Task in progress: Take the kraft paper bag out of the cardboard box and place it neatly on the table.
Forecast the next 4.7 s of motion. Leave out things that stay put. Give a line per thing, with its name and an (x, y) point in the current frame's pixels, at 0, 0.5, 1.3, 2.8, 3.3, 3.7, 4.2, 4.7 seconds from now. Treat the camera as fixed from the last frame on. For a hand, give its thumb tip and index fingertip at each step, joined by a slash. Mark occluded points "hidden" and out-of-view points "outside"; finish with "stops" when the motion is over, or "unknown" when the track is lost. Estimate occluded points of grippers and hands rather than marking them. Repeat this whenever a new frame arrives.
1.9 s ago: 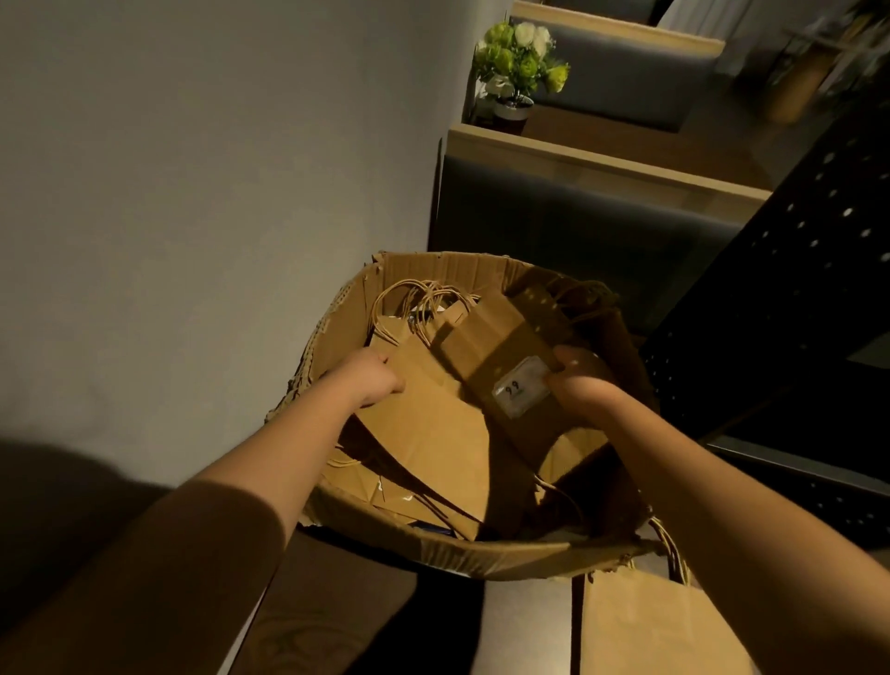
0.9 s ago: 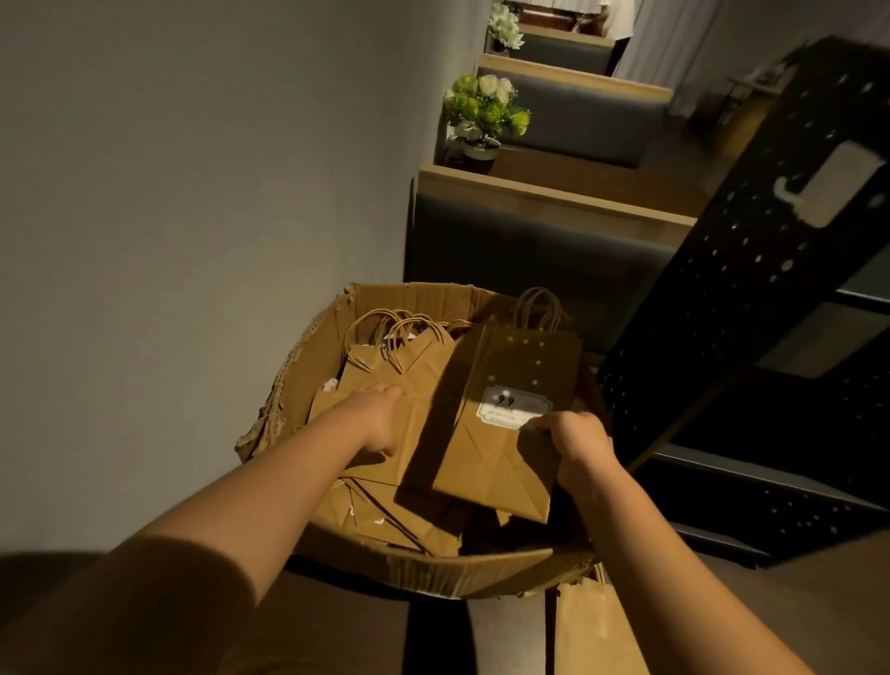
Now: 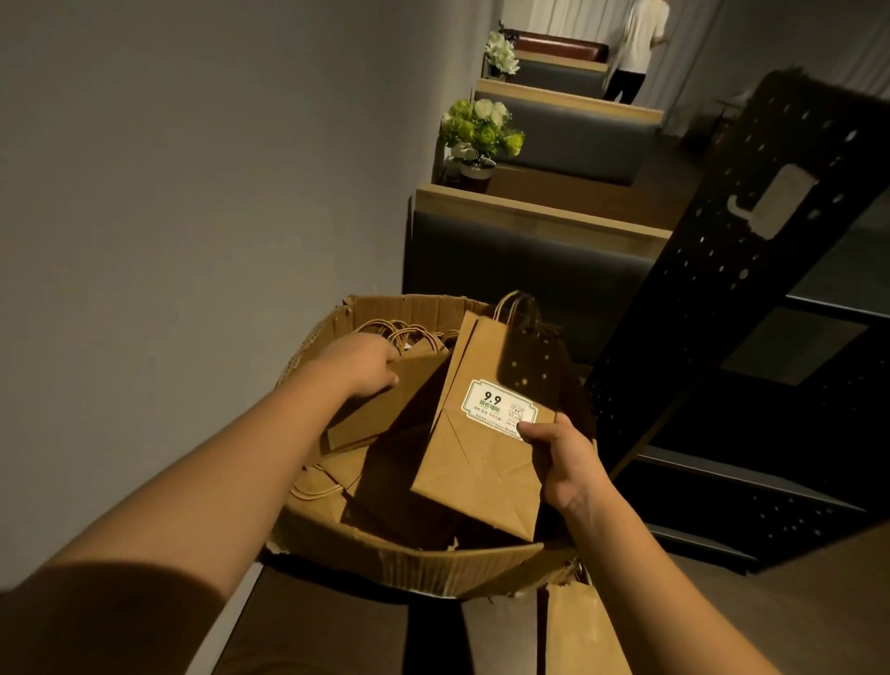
bunch of narrow kraft paper bags: (489, 420) (462, 388) (375, 405) outside outside outside outside outside
left hand: (400, 374)/(396, 371) (403, 344)/(399, 313) (357, 364)/(361, 350) (433, 658)/(426, 623) (438, 673)/(419, 652) (446, 646)/(434, 645) (451, 667)/(454, 668) (475, 655)/(476, 636)
right hand: (514, 435)/(519, 416) (485, 406)/(487, 369) (553, 354)/(557, 340) (490, 668)/(493, 631) outside/(490, 634) (502, 659)/(499, 628) outside/(499, 652) (545, 670)/(536, 631)

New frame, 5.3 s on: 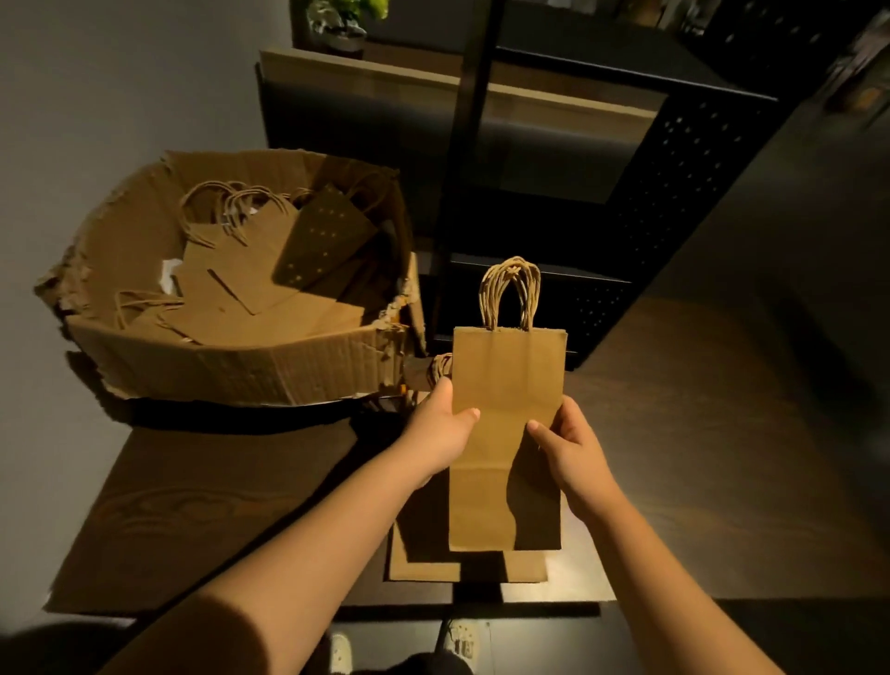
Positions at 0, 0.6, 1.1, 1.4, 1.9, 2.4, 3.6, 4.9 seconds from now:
bunch of narrow kraft paper bags: (506, 437) (608, 487) (609, 498) (611, 498) (583, 396) stops
bunch of narrow kraft paper bags: (289, 253) (289, 253) (289, 253) (289, 253) (289, 253) (289, 253) (294, 293) (250, 288)
left hand: (476, 400)/(471, 380) (578, 459)/(582, 454) (591, 469)/(573, 457) (597, 471)/(564, 441) (569, 372)/(571, 356) (361, 256)/(371, 239) (258, 300)/(243, 305) (193, 262)/(207, 233)
right hand: (529, 419)/(531, 396) (618, 468)/(631, 458) (618, 480)/(631, 473) (625, 474)/(635, 472) (565, 371)/(563, 371) (365, 255)/(362, 256) (328, 272)/(335, 276) (311, 266)/(313, 270)

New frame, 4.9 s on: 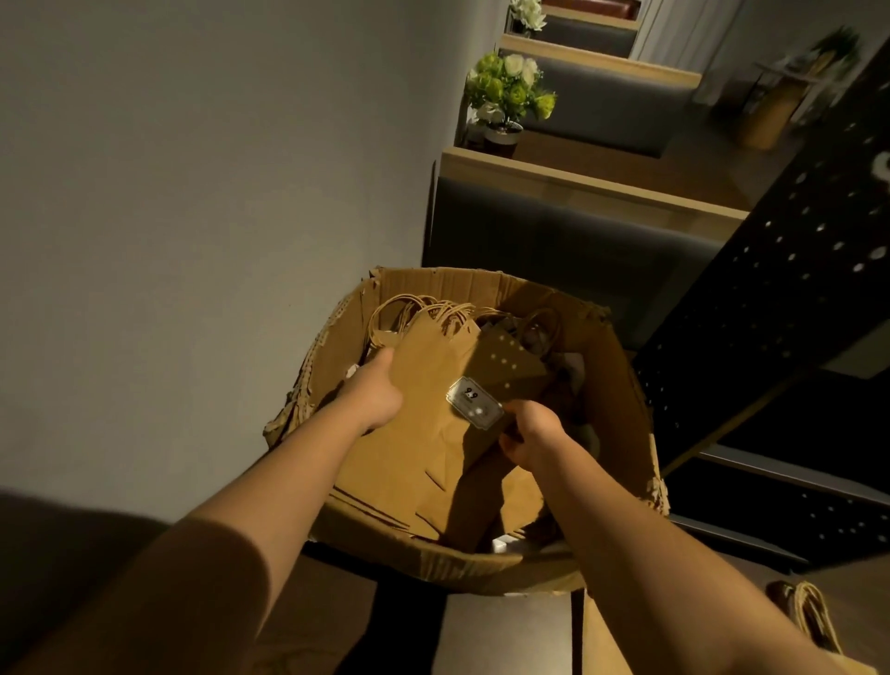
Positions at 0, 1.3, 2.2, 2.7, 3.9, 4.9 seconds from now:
bunch of narrow kraft paper bags: (428, 418) (600, 447) outside (508, 672) outside outside
left hand: (388, 392)/(401, 358) (579, 430)/(494, 352) outside/(470, 674) outside outside outside
right hand: (498, 406)/(498, 408) (636, 456)/(656, 412) outside/(531, 664) outside/(523, 667) outside outside

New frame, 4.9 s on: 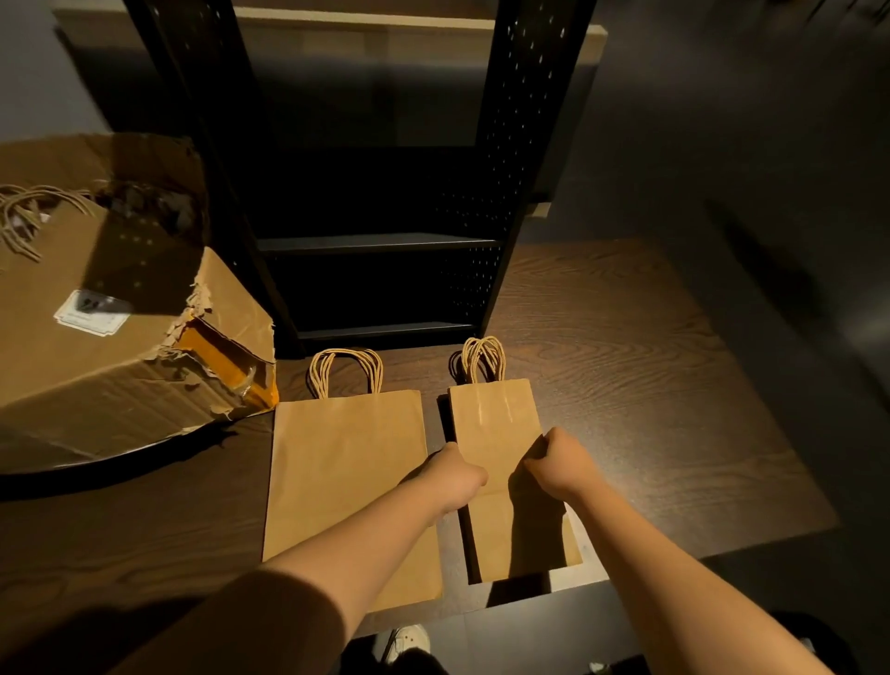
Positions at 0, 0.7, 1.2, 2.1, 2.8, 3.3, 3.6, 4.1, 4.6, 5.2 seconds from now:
bunch of narrow kraft paper bags: (509, 479) (511, 480) (182, 336) stops
bunch of wide kraft paper bags with white labels: (95, 299) (95, 299) (95, 299) (95, 299) (88, 324) (27, 275) outside outside outside outside
left hand: (484, 479)/(474, 459) (482, 462)/(450, 443) (461, 414)/(433, 376) outside (7, 297)/(11, 305) outside outside outside outside outside
right hand: (530, 461)/(540, 454) (527, 446)/(539, 434) (498, 397)/(497, 385) (88, 271)/(88, 276) (158, 290)/(156, 287) (152, 273)/(161, 278) (137, 214)/(118, 217) outside (166, 309)/(181, 311) (115, 312)/(142, 311)

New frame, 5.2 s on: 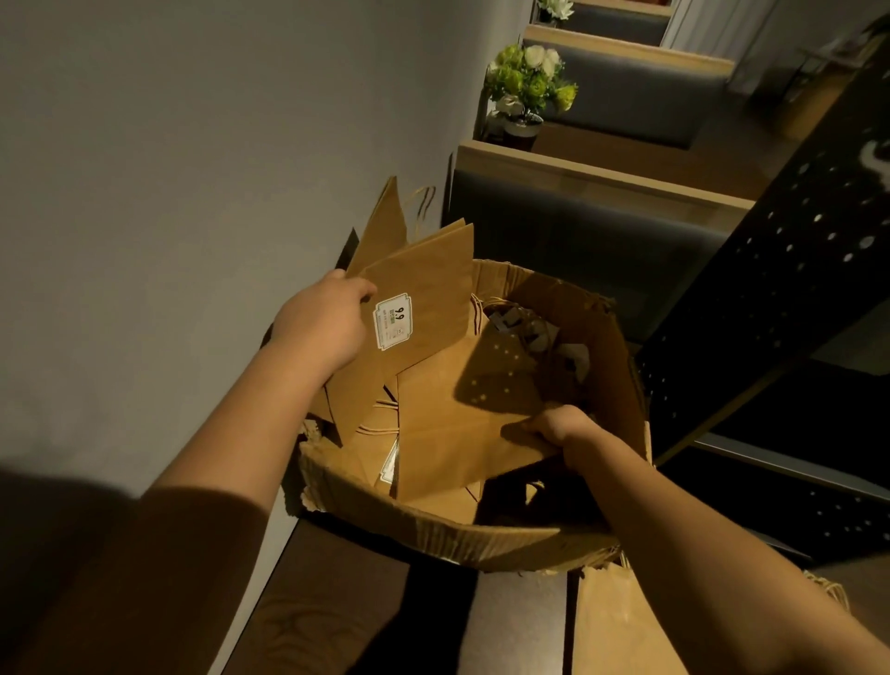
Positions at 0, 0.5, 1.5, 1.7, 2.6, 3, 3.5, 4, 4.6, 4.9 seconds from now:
bunch of wide kraft paper bags with white labels: (396, 320) (389, 206) (434, 217) (422, 248) (545, 319) (628, 278) (578, 312) (553, 359) (552, 510) (496, 600)
left hand: (342, 308)/(371, 272) (330, 203)/(356, 152) (397, 300)/(417, 247) (382, 302)/(402, 256) (434, 297)/(481, 250) (406, 303)/(427, 247) (476, 386)/(473, 316) (484, 402)/(309, 358) (446, 539)/(403, 429) (423, 621)/(399, 574)
right hand: (519, 426)/(526, 427) (589, 387)/(587, 368) (515, 434)/(516, 439) (519, 419)/(518, 435) (691, 271)/(654, 237) outside (644, 421)/(661, 406) (649, 455)/(720, 408) (662, 508)/(677, 449) (568, 624)/(564, 584)

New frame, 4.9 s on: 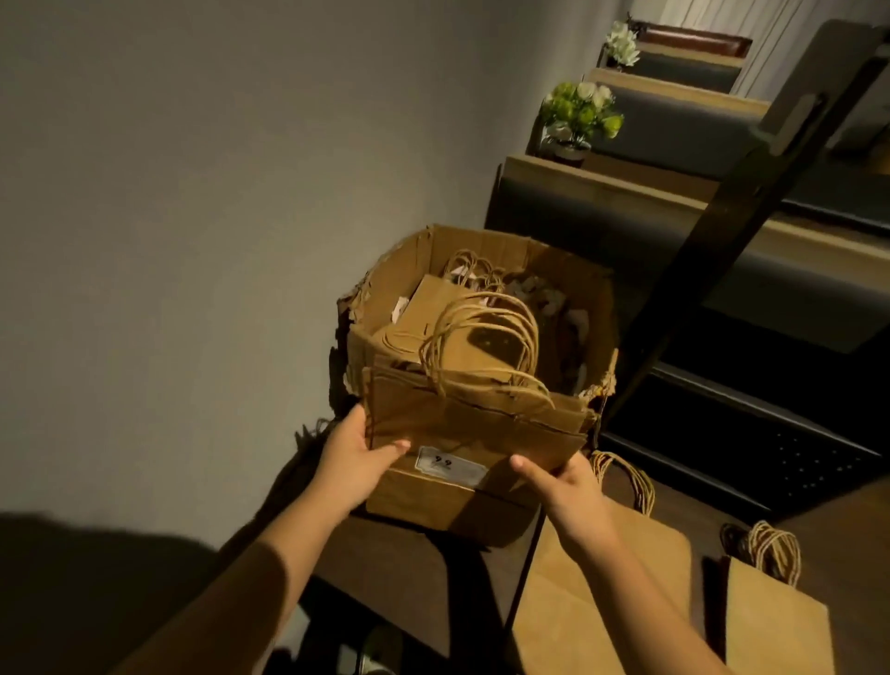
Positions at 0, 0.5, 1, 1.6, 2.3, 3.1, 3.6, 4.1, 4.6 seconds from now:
bunch of wide kraft paper bags with white labels: (466, 452) (459, 481) (459, 481) (511, 490) (655, 651) (616, 623) (612, 614) (615, 611) (629, 586)
left hand: (410, 443)/(399, 408) (412, 480)/(393, 454) (408, 477)/(399, 452) (448, 467)/(443, 430) (595, 574)/(585, 535) (566, 561)/(548, 529) (564, 548)/(536, 520) (562, 528)/(536, 505) (598, 393)/(604, 401)
right hand: (512, 459)/(516, 440) (494, 500)/(503, 466) (492, 510)/(493, 485) (546, 509)/(548, 482) (691, 642)/(722, 644) (651, 615)/(692, 618) (648, 597)/(679, 610) (663, 571)/(676, 597) (600, 388)/(591, 386)

